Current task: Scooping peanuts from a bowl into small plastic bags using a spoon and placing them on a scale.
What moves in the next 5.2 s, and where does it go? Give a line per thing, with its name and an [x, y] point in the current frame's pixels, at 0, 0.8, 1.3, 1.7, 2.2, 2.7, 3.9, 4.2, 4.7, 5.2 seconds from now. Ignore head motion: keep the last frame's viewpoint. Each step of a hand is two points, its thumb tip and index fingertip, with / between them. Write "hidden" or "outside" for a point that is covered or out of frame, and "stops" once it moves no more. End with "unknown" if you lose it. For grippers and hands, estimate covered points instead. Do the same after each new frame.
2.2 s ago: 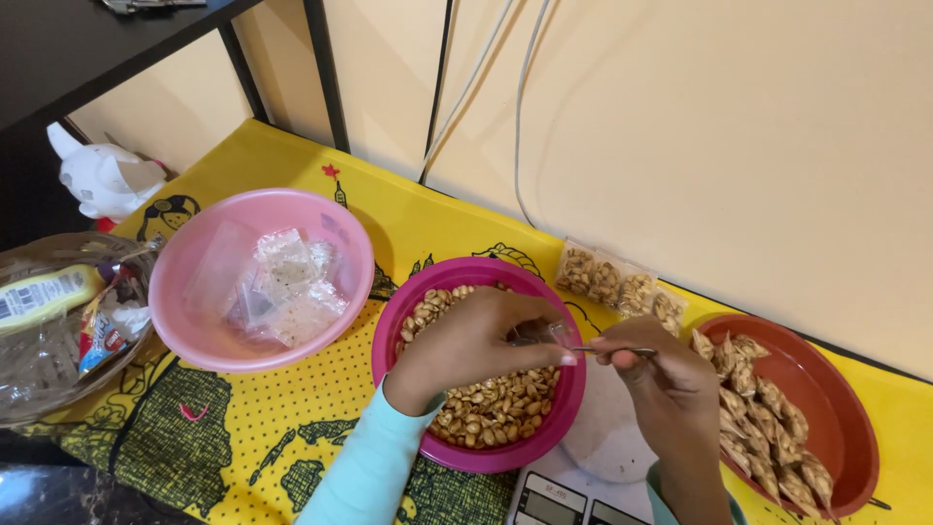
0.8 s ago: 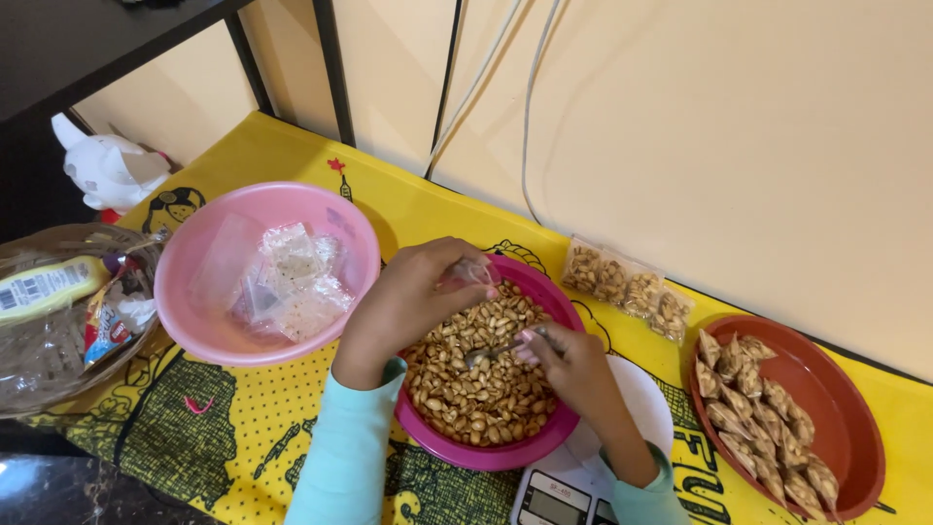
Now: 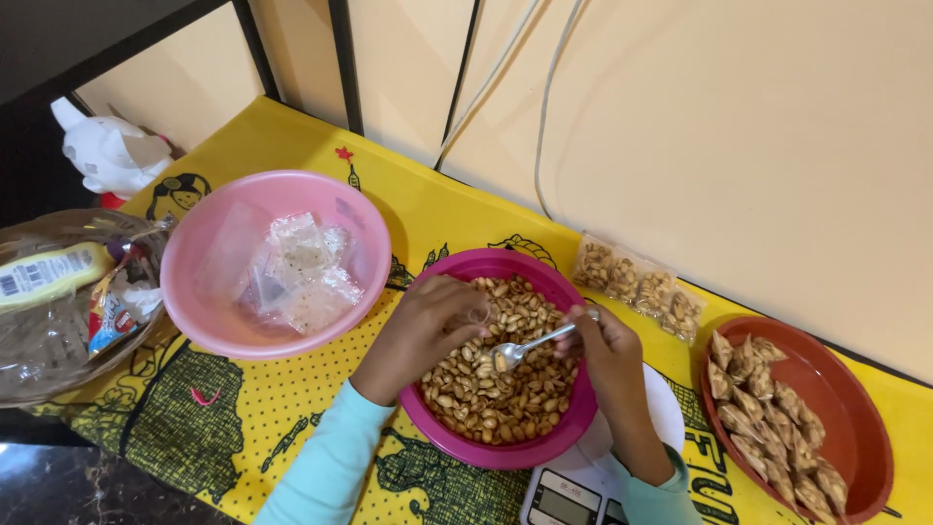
metal spoon: [542, 340] [528, 324] [523, 340] [508, 356] [537, 347] [548, 333] [518, 361] [496, 371] [523, 352] [506, 358]
small clear plastic bag: [472, 318] [466, 330] [437, 301] [437, 301] [454, 313] [466, 337] [463, 372] [461, 380] [436, 311] [444, 306]
left hand: [481, 334]/[489, 307] [489, 342]/[486, 315] [453, 297]/[460, 269] [458, 317]/[462, 273] [482, 335]/[483, 286] [494, 358]/[501, 308] [474, 352]/[511, 340] [476, 357]/[510, 349] [425, 271]/[460, 265] [428, 275]/[463, 266]
right hand: [580, 314]/[565, 325] [562, 333]/[554, 319] [558, 318]/[539, 325] [527, 334]/[511, 335] [576, 312]/[556, 310] [594, 332]/[584, 317] [565, 363]/[547, 358] [534, 371]/[515, 366] [554, 326]/[538, 334] [533, 339]/[515, 339]

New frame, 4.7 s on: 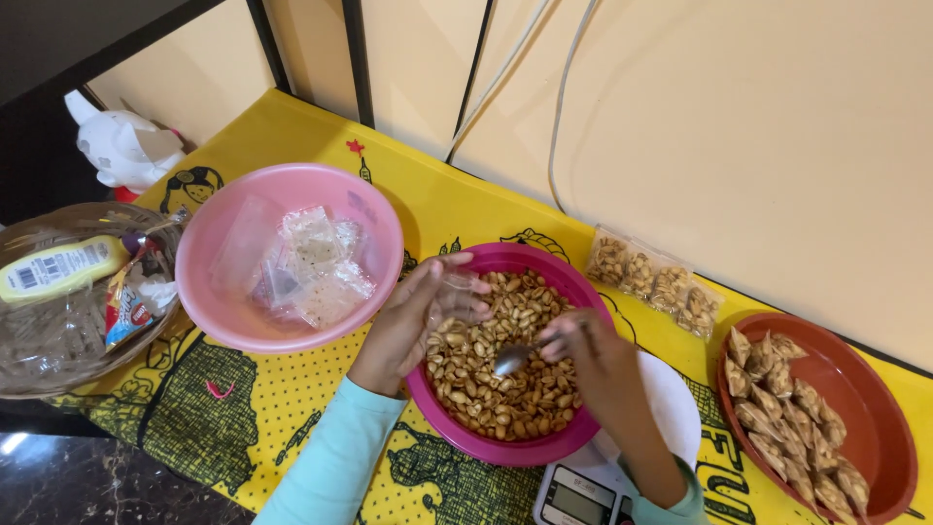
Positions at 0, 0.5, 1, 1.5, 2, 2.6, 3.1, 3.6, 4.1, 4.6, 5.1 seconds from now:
metal spoon: [536, 347] [519, 354] [547, 346] [580, 318] [552, 334] [530, 345] [515, 336] [505, 353] [567, 337] [586, 323] [561, 331]
small clear plastic bag: [449, 306] [457, 301] [463, 305] [486, 345] [483, 348] [478, 356] [454, 306] [459, 305] [466, 315] [488, 345] [483, 347]
left hand: [438, 266]/[473, 259] [441, 269]/[476, 260] [454, 281]/[486, 272] [488, 310]/[518, 331] [487, 312]/[524, 326] [491, 319]/[520, 325] [436, 268]/[482, 271] [449, 269]/[487, 271] [464, 283]/[496, 280] [496, 308]/[527, 321] [493, 309]/[524, 314]
right hand: [569, 321]/[552, 329] [547, 334]/[529, 334] [587, 314]/[566, 312] [631, 314]/[611, 298] [609, 346]/[582, 333] [570, 354]/[543, 346] [552, 326]/[531, 322] [539, 333]/[520, 324] [629, 312]/[606, 298] [641, 323]/[624, 299] [621, 345]/[600, 333]

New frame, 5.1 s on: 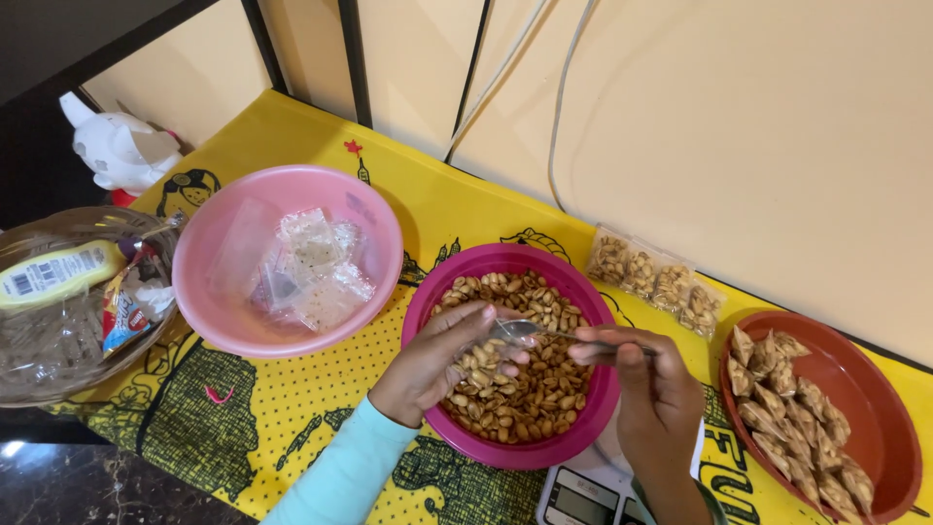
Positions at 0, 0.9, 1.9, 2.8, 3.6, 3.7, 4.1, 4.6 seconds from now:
metal spoon: [564, 335] [526, 356] [524, 360] [565, 332] [554, 339] [544, 344] [602, 319] [517, 350]
small clear plastic bag: [485, 351] [463, 319] [462, 321] [482, 350] [482, 350] [482, 352] [466, 328] [458, 321]
left hand: [495, 313]/[526, 318] [454, 282]/[484, 285] [451, 278]/[476, 282] [494, 309]/[524, 318] [492, 313]/[518, 316] [493, 314]/[516, 321] [458, 283]/[491, 295] [446, 277]/[477, 282]
right hand: [626, 350]/[603, 337] [557, 326]/[538, 325] [567, 331]/[545, 321] [615, 331]/[603, 308] [616, 364]/[604, 333] [592, 368]/[576, 341] [666, 324]/[659, 299] [544, 333]/[526, 329]

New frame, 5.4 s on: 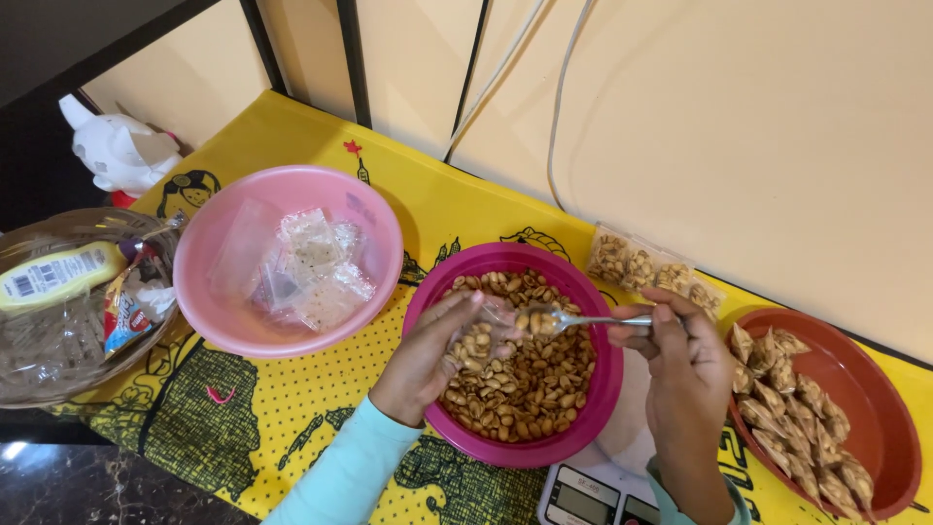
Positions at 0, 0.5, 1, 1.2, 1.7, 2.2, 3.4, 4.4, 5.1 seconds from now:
metal spoon: [589, 319] [544, 332] [551, 337] [552, 343] [547, 346] [559, 335] [548, 350] [549, 334] [581, 314]
small clear plastic bag: [478, 335] [481, 345] [482, 351] [482, 351] [483, 360] [485, 354] [462, 322] [482, 353] [482, 349]
left hand: [483, 301]/[503, 306] [488, 305]/[509, 308] [492, 311]/[518, 315] [494, 313]/[516, 314] [499, 321]/[519, 320] [496, 318]/[518, 321] [444, 280]/[480, 283] [490, 312]/[512, 310] [485, 307]/[510, 313]
right hand: [667, 310]/[646, 294] [602, 339]/[583, 313] [621, 353]/[602, 333] [612, 354]/[592, 333] [614, 350]/[586, 337] [627, 348]/[609, 334] [594, 319]/[569, 316] [605, 353]/[589, 333] [650, 348]/[640, 332]

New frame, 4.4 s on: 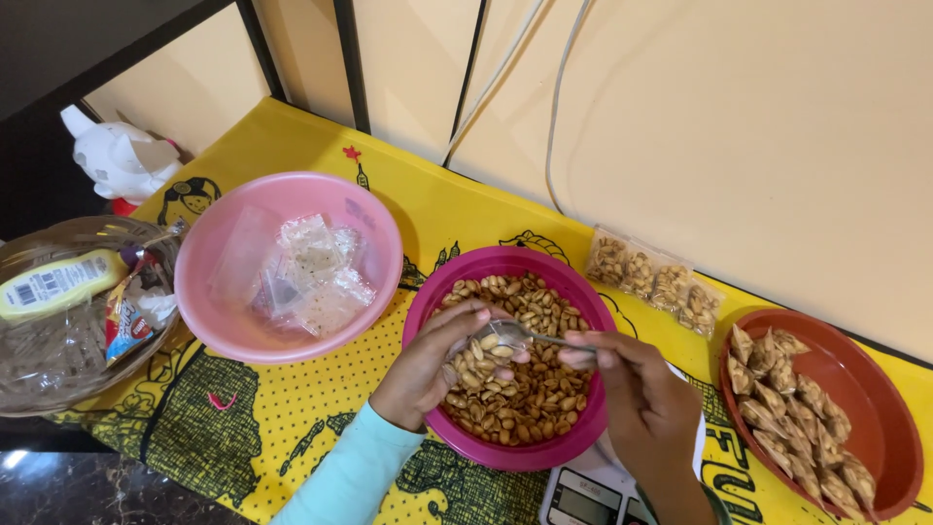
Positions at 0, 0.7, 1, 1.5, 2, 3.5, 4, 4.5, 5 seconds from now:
metal spoon: [548, 338] [580, 318] [562, 330] [515, 359] [600, 337] [583, 335] [521, 358] [549, 351] [606, 328]
small clear plastic bag: [483, 357] [482, 354] [464, 328] [460, 327] [472, 336] [483, 352] [476, 350] [468, 336] [486, 348]
left hand: [489, 316]/[511, 315] [484, 312]/[509, 318] [451, 290]/[475, 289] [451, 288]/[474, 288] [471, 302]/[481, 299] [497, 326]/[505, 320] [490, 320]/[491, 315] [462, 291]/[488, 304] [480, 306]/[504, 318]
right hand: [604, 357]/[588, 337] [649, 351]/[639, 336] [600, 321]/[586, 306] [548, 337]/[534, 320] [656, 322]/[638, 299] [618, 327]/[613, 299] [554, 338]/[535, 322] [590, 320]/[573, 305] [664, 338]/[661, 309]

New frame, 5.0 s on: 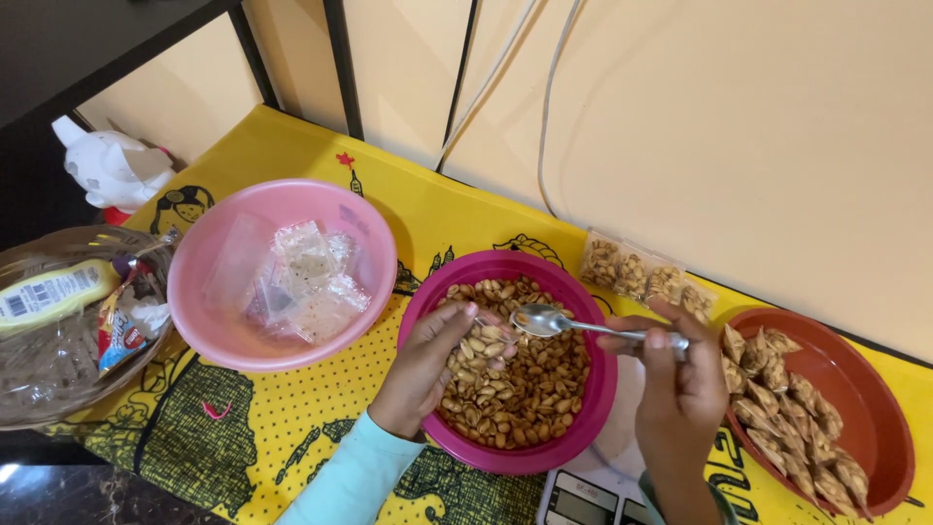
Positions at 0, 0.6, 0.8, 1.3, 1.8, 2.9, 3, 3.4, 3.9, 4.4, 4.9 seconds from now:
metal spoon: [598, 328] [550, 347] [548, 344] [582, 358] [595, 347] [547, 367] [540, 369] hidden hidden hidden hidden
small clear plastic bag: [480, 350] [477, 354] [477, 354] [486, 372] [488, 372] [484, 363] [486, 364] [502, 371] [509, 378] [514, 380] [518, 379]
left hand: [472, 308]/[497, 320] [476, 311]/[495, 319] [479, 313]/[493, 317] [506, 370]/[513, 348] [512, 375]/[514, 350] [503, 345]/[500, 338] [506, 347]/[505, 345] [512, 358]/[510, 348] [512, 358]/[518, 351] [517, 367]/[526, 361] [521, 369]/[530, 356]
right hand: [654, 337]/[651, 308] [609, 373]/[602, 341] [602, 373]/[596, 341] [636, 354]/[627, 323] [649, 336]/[648, 306] [588, 355]/[585, 334] [568, 351]/[563, 335] [539, 377]/[539, 374] [535, 374]/[537, 366] stops

